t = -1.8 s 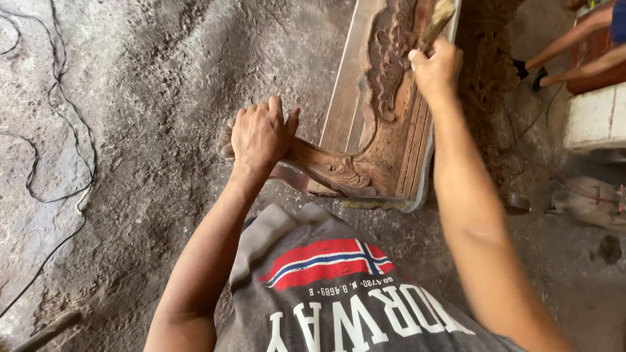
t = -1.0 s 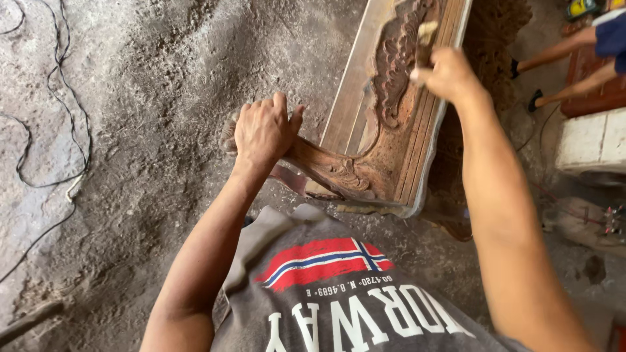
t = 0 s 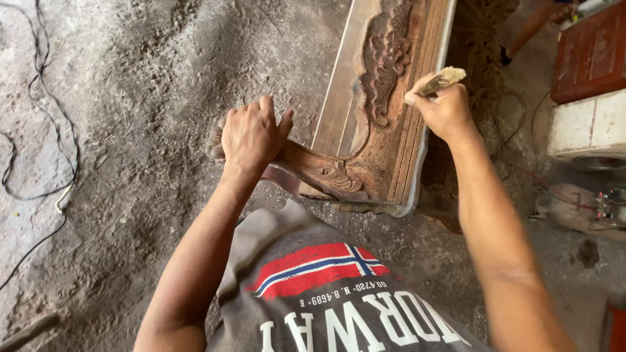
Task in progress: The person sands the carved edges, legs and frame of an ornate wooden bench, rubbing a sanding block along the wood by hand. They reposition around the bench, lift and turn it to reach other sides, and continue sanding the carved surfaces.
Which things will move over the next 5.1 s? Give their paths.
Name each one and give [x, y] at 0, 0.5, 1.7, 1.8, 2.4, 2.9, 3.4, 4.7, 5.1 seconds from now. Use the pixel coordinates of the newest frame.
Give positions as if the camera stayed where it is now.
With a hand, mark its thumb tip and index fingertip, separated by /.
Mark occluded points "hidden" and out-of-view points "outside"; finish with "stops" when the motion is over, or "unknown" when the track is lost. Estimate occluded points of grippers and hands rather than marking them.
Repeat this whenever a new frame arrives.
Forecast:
wooden-handled chisel scraper: [436, 83] [398, 98] [424, 76] [393, 94] [413, 82] [392, 96] [397, 92] [419, 157] [408, 164]
left hand: [290, 112]/[265, 114] [291, 113]/[268, 115] [299, 113]/[276, 114] [298, 113]/[276, 113] [298, 111]/[276, 113] [295, 111]/[274, 112] [295, 110]/[273, 113] [280, 112]/[256, 116] [266, 124]/[250, 121]
right hand: [403, 103]/[408, 103] [394, 114]/[399, 116] [398, 109]/[401, 106] [395, 114]/[398, 114] [396, 111]/[401, 115] [393, 114]/[400, 120] [396, 115]/[401, 116] [398, 163]/[411, 158] [387, 170]/[400, 164]

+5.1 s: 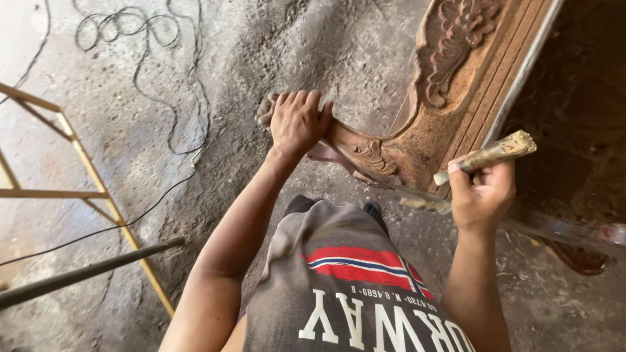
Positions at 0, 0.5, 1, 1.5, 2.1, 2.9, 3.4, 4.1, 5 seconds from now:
wooden-handled chisel scraper: [486, 157] [510, 154] [542, 202] [530, 219] [464, 210] outside outside outside outside
left hand: [330, 103]/[317, 100] [294, 139]/[285, 111] [232, 168]/[231, 159] [255, 141]/[261, 127] [296, 66]/[303, 63] outside outside outside outside
right hand: [457, 162]/[475, 156] [479, 163]/[496, 162] [520, 186]/[542, 196] [509, 203]/[511, 214] [444, 195]/[445, 208] outside outside outside outside

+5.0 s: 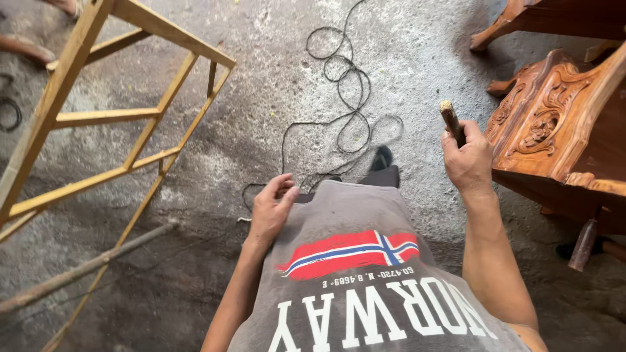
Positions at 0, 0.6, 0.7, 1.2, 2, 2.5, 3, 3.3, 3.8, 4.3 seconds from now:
wooden-handled chisel scraper: [451, 122] [529, 185] [612, 219] outside hidden hidden hidden hidden hidden [320, 273]
varnished carved wooden armchair: [572, 132] [572, 132] [572, 132] [572, 220] [533, 225] [471, 213] [447, 187] [441, 168] [412, 166] [422, 119]
left hand: [298, 190]/[292, 176] [383, 150]/[382, 136] [407, 140]/[404, 130] outside [579, 50]/[571, 57] [456, 62]/[449, 68] [390, 58]/[387, 65] [381, 39]/[379, 44] [359, 41]/[356, 44] [332, 123]/[333, 125]
right hand: [448, 135]/[452, 133] [522, 192]/[533, 193] [588, 212]/[603, 221] outside outside unknown

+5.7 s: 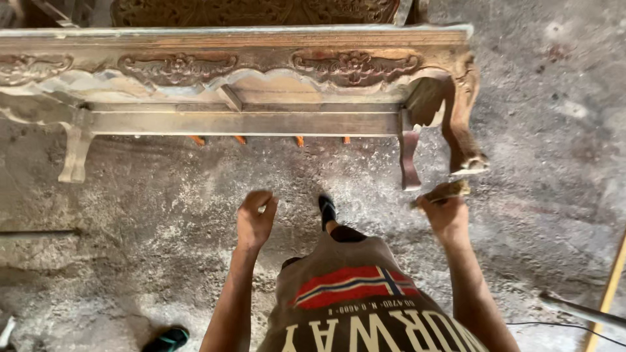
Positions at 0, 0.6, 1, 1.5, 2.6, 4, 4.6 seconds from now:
wooden-handled chisel scraper: [442, 193] [408, 92] [414, 94] [425, 106] [439, 98] [441, 102] [412, 86]
left hand: [273, 200]/[272, 191] [255, 90]/[256, 75] [272, 75]/[273, 60] [270, 77]/[272, 64] [272, 78]/[274, 68] [274, 83]/[276, 70] [268, 162]/[278, 157]
right hand: [422, 199]/[429, 198] [386, 94]/[393, 93] [402, 96]/[411, 101] [420, 98]/[424, 104] [412, 108]/[412, 127] [421, 107]/[417, 119] [398, 99]/[406, 106]

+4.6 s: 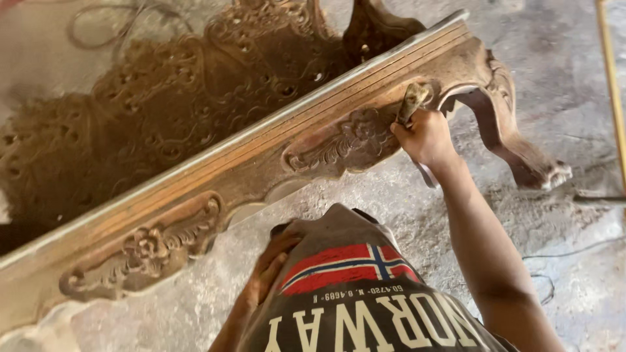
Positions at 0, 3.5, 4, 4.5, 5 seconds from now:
wooden-handled chisel scraper: [410, 106] hidden [447, 103] [470, 78] [432, 104]
left hand: [294, 264]/[297, 246] [378, 226]/[389, 207] [250, 103]/[215, 84] [242, 102]/[215, 92] [232, 105]/[209, 101]
right hand: [400, 126]/[413, 130] [434, 134]/[438, 130] [428, 114]/[430, 117] [437, 106]/[442, 101] [411, 128]/[418, 135]

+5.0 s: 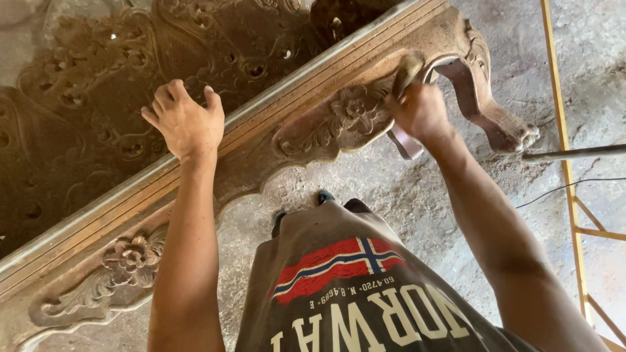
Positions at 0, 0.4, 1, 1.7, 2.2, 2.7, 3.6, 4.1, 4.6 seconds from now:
wooden-handled chisel scraper: [403, 78] [381, 96] [403, 72] [381, 81] [368, 90] [409, 45] [436, 29] [381, 53] [379, 60]
left hand: [207, 90]/[180, 87] [209, 89]/[183, 88] [211, 87]/[188, 90] [209, 88]/[187, 92] [205, 87]/[183, 92] [211, 89]/[189, 94] [214, 90]/[194, 99] stops
right hand: [386, 102]/[391, 109] [386, 113]/[388, 104] [384, 103]/[386, 100] [371, 88]/[370, 90] [363, 78]/[368, 80] [401, 65]/[406, 58] [404, 60]/[410, 60] [384, 64]/[395, 67] [388, 75]/[392, 72]

